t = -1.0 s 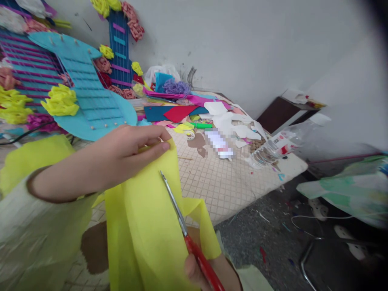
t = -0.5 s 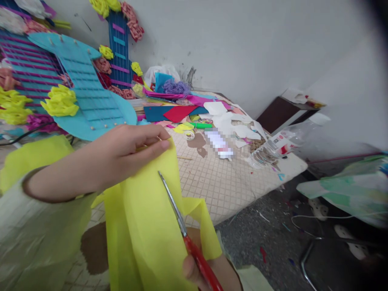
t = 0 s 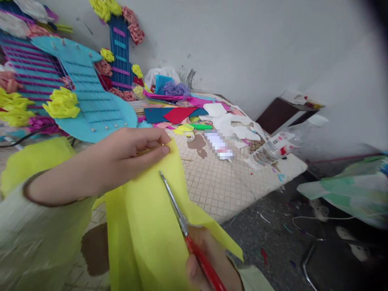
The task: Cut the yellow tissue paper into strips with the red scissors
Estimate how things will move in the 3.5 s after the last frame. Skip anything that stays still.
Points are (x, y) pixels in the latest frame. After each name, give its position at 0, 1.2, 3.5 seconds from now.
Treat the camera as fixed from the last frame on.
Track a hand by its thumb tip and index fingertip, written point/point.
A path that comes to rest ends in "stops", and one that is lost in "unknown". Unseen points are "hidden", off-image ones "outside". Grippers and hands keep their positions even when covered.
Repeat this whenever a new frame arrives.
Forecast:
yellow tissue paper sheet: (165, 218) (164, 217) (170, 209)
left hand: (170, 151)/(167, 160) (165, 145)/(159, 158) (170, 151)/(165, 161)
right hand: (179, 261)/(177, 269) (183, 263)/(188, 262) unknown

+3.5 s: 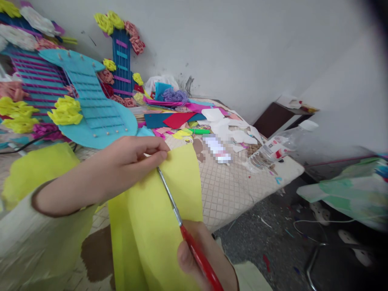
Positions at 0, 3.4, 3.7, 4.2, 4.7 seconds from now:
red-handled scissors: hidden (182, 224) (179, 221) (183, 212) (198, 197)
yellow tissue paper sheet: (170, 212) (172, 211) (172, 211) (165, 213) (169, 225)
left hand: (169, 156)/(164, 166) (157, 172)/(172, 168) (156, 175)/(170, 168) (157, 152)/(164, 149) unknown

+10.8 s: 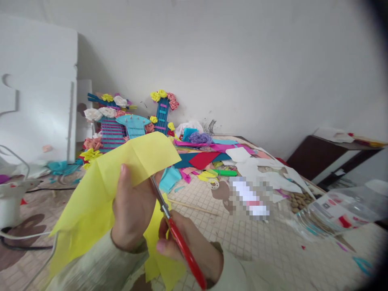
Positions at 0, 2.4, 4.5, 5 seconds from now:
red-handled scissors: (170, 221) (176, 215) hidden (178, 215)
yellow tissue paper sheet: (124, 168) (139, 177) stops
left hand: (123, 159)/(144, 143) (149, 169)/(163, 155) (148, 168)/(165, 155) (149, 166)/(168, 155)
right hand: (154, 248)/(163, 238) (161, 238)/(171, 234) unknown

